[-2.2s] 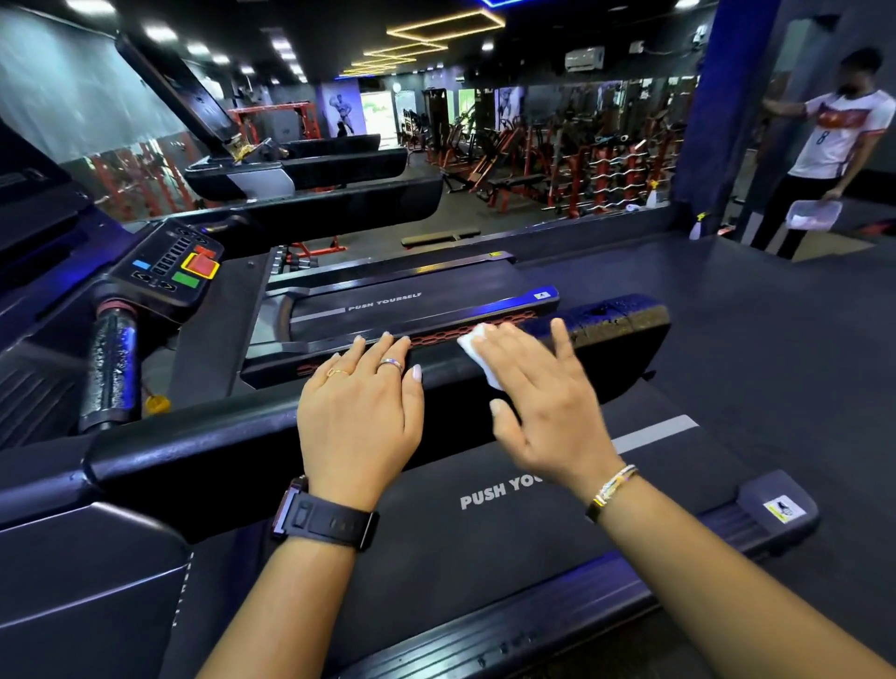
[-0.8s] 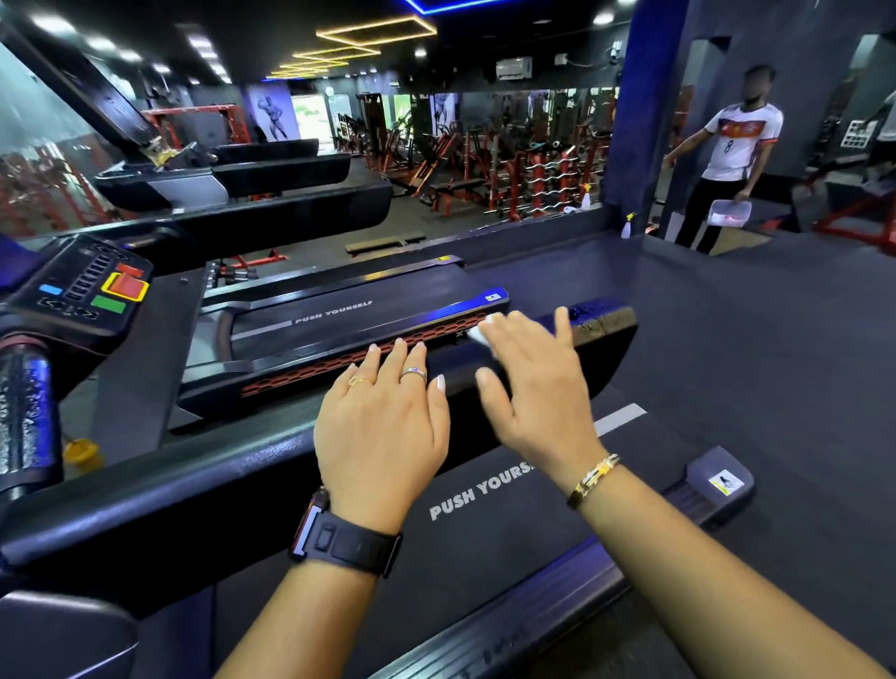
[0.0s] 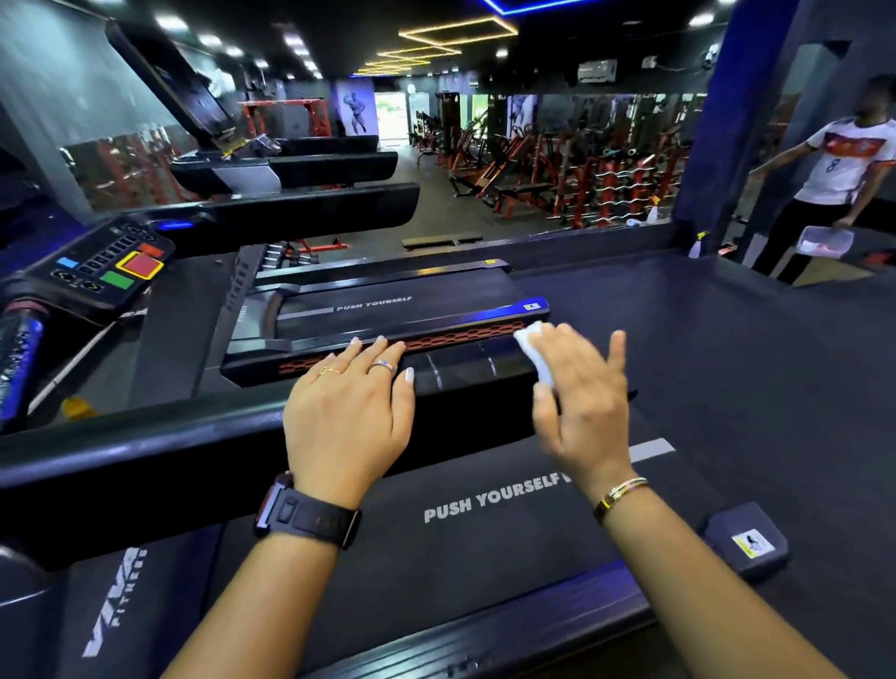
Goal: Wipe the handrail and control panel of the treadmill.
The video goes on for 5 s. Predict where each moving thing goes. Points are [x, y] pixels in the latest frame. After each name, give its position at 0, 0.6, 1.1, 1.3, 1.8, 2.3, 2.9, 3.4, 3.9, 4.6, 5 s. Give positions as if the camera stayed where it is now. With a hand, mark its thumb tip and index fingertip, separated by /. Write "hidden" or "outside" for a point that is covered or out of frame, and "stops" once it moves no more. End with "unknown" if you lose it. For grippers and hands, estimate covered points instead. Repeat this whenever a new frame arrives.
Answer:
white cleaning wipe: [532, 350] [544, 341] [469, 364] [508, 329] [479, 342] [512, 332] [523, 335] [462, 346] [473, 340] [483, 357] hidden
right hand: [545, 367]/[541, 326] [535, 357]/[549, 320] [495, 374]/[470, 350] [519, 322]/[505, 309] [499, 357]/[482, 346] [523, 375]/[514, 332] [528, 371]/[525, 328] [463, 404]/[471, 347] [473, 376]/[474, 338] [494, 382]/[497, 334] [464, 405]/[467, 344]

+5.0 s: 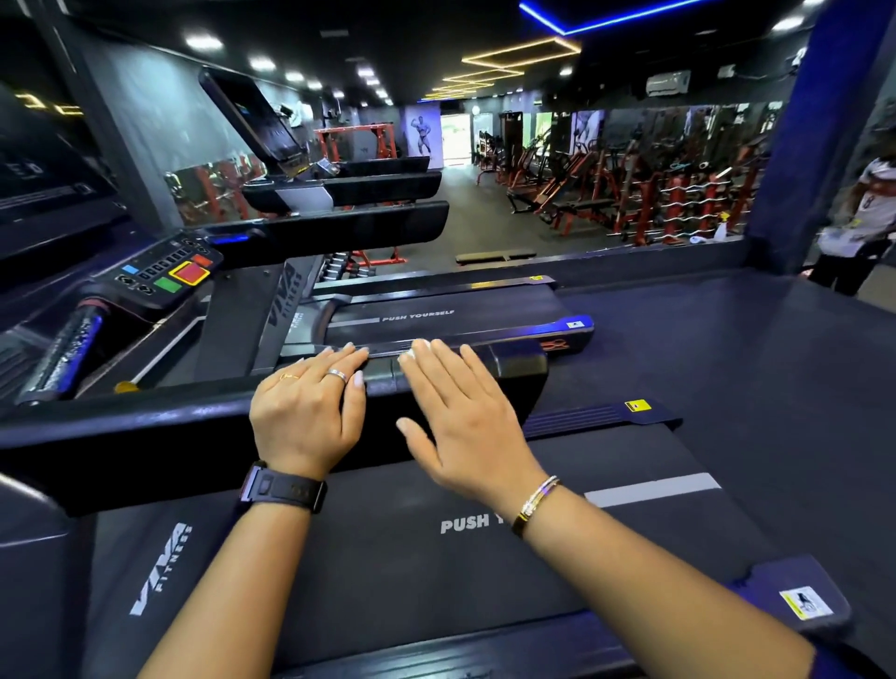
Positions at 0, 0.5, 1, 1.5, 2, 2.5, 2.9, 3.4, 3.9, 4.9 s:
white cleaning wipe: hidden hidden hidden [489, 355] [504, 361] [483, 458] [545, 382] hidden hidden [439, 357]
left hand: [350, 365]/[356, 346] [347, 365]/[354, 346] [347, 364]/[354, 346] [352, 363]/[358, 348] [416, 349]/[421, 340] [408, 355]/[415, 345] [409, 358]/[409, 348] [333, 361]/[325, 362] [323, 364]/[298, 350] [320, 366]/[257, 376]
right hand: [416, 408]/[425, 352] [365, 418]/[377, 359] [391, 380]/[399, 347] [488, 368]/[496, 336] [492, 401]/[520, 332] [460, 485]/[476, 426] [527, 411]/[530, 332] [525, 387]/[477, 371] [498, 404]/[426, 350] [532, 379]/[435, 368]

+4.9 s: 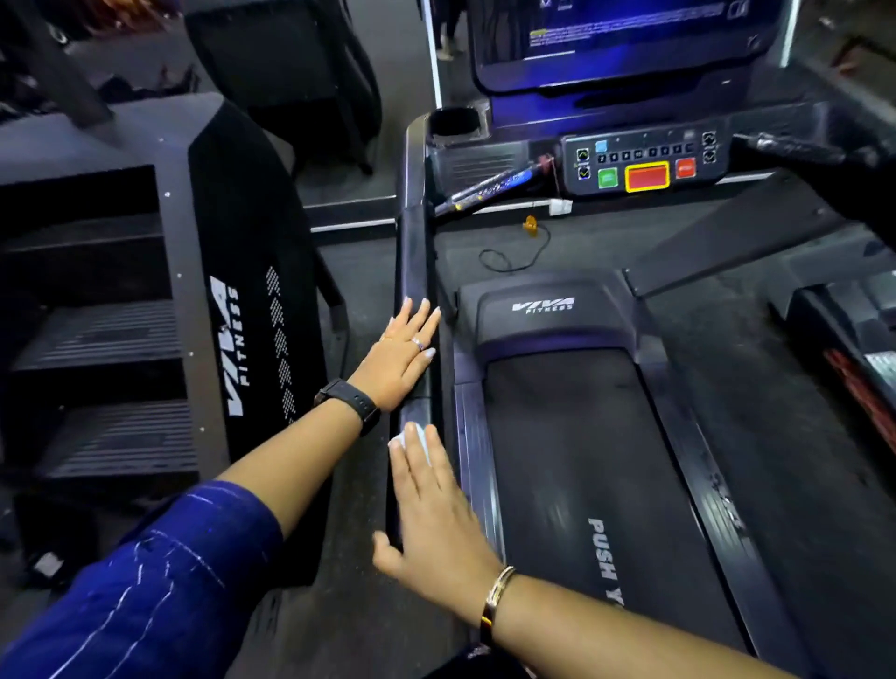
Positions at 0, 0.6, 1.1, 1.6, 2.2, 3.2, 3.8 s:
white cleaning wipe: [416, 441] [442, 499] [447, 494] [446, 467] [439, 419] [442, 443] [439, 417]
left hand: [432, 348]/[431, 310] [426, 366]/[417, 331] [428, 391]/[416, 350] [427, 430]/[413, 388] [427, 430]/[410, 387] [446, 427]/[414, 387] [448, 425]/[416, 383]
right hand: [377, 531]/[398, 437] [409, 575]/[448, 477] [437, 500]/[448, 460] [448, 452]/[446, 435] [441, 412]/[436, 401] [449, 439]/[438, 424] [443, 415]/[437, 403]

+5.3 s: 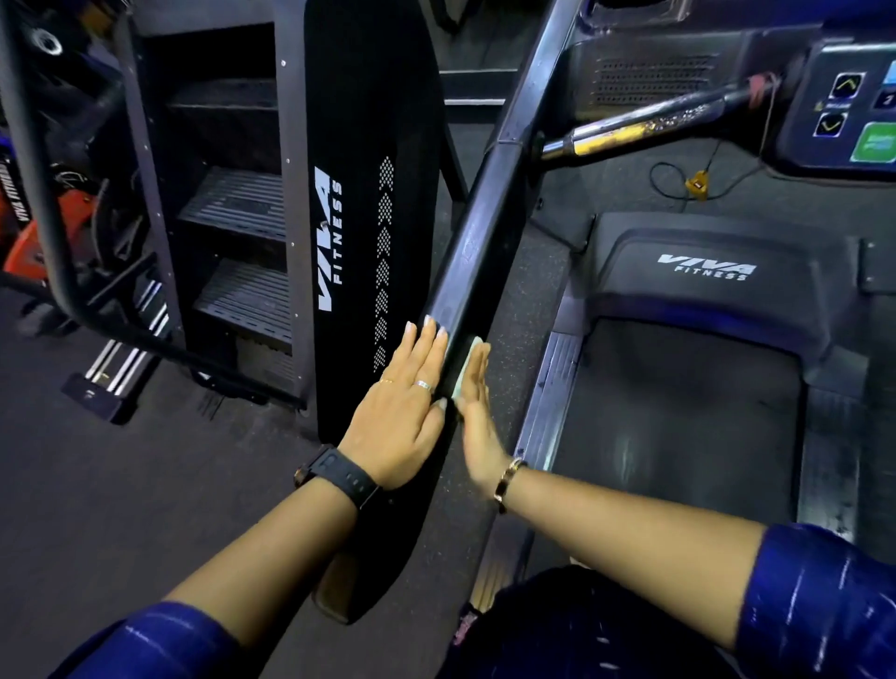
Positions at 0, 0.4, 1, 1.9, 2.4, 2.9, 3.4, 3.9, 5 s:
white cleaning wipe: [466, 367] [475, 345] [487, 314] [490, 304] [499, 284] [509, 262] [515, 242] [522, 200] [484, 171]

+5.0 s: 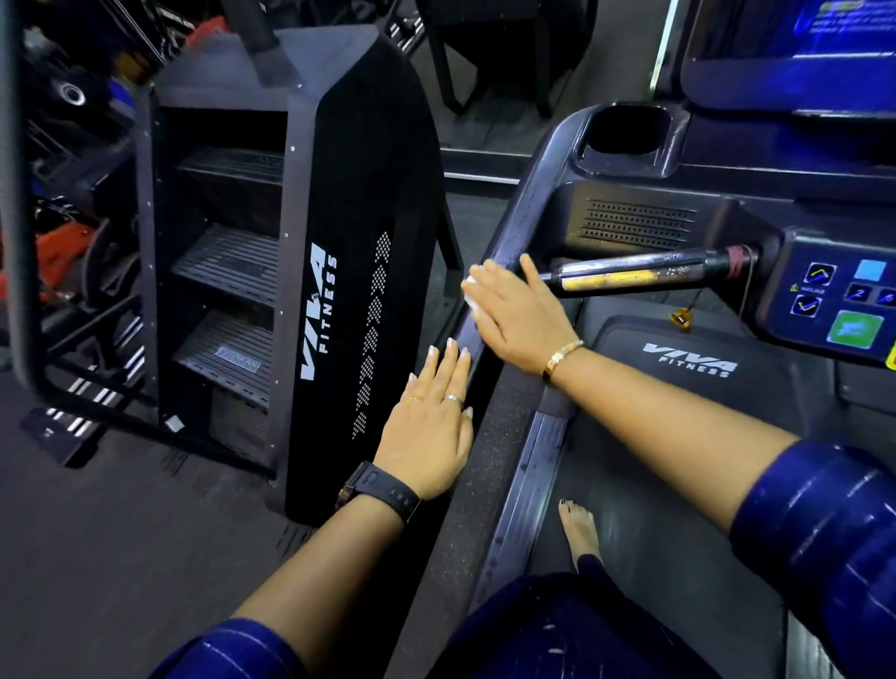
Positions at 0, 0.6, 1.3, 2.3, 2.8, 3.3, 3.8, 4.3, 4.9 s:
white cleaning wipe: [472, 297] [498, 310] hidden hidden hidden [682, 246] [683, 244] [630, 256] [573, 268]
left hand: [466, 405]/[460, 347] [472, 388]/[468, 331] [499, 321]/[495, 271] [507, 301]/[505, 250] stops
right hand: [482, 303]/[475, 284] [526, 318]/[515, 287] [568, 285]/[566, 263] [616, 280]/[613, 248] [677, 276]/[672, 265] [694, 293]/[694, 248] [687, 290]/[694, 240] [548, 293]/[542, 268] [588, 261]/[582, 226]

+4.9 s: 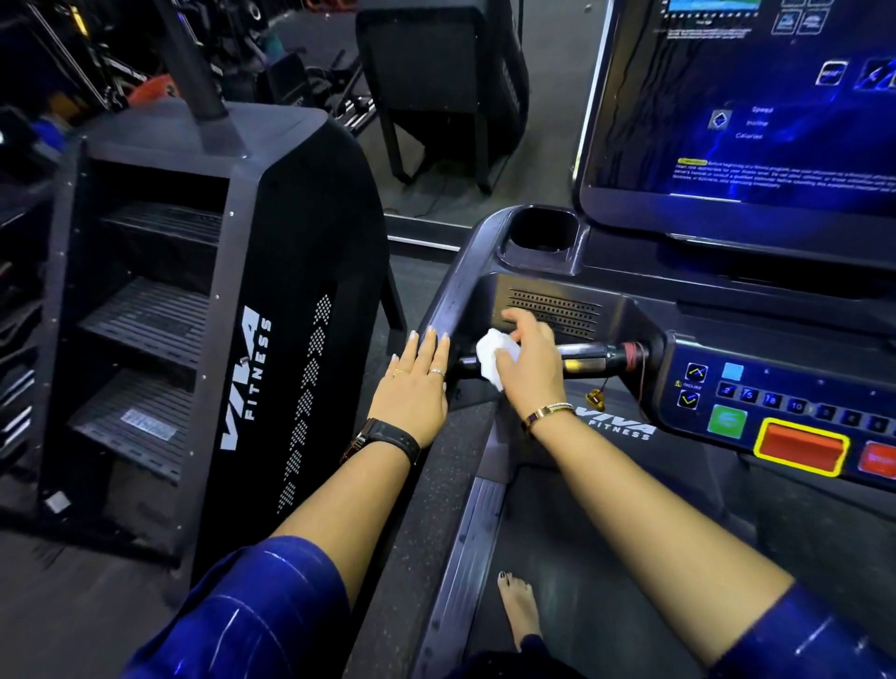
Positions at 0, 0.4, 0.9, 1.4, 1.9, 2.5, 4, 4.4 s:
white cleaning wipe: [494, 354] [518, 355] [547, 356] [604, 390] [480, 390] [574, 340] [542, 253] [510, 250]
left hand: [437, 379]/[438, 332] [438, 377]/[437, 330] [436, 378]/[438, 330] [437, 378]/[439, 329] [438, 376]/[438, 327] [440, 375]/[441, 327] [466, 314]/[457, 277] [486, 289]/[471, 257]
right hand: [508, 349]/[502, 317] [477, 374]/[475, 354] [548, 357]/[562, 333] [611, 374]/[612, 371] [482, 374]/[479, 365] [577, 358]/[581, 342] [513, 278]/[537, 257] [527, 272]/[507, 253]

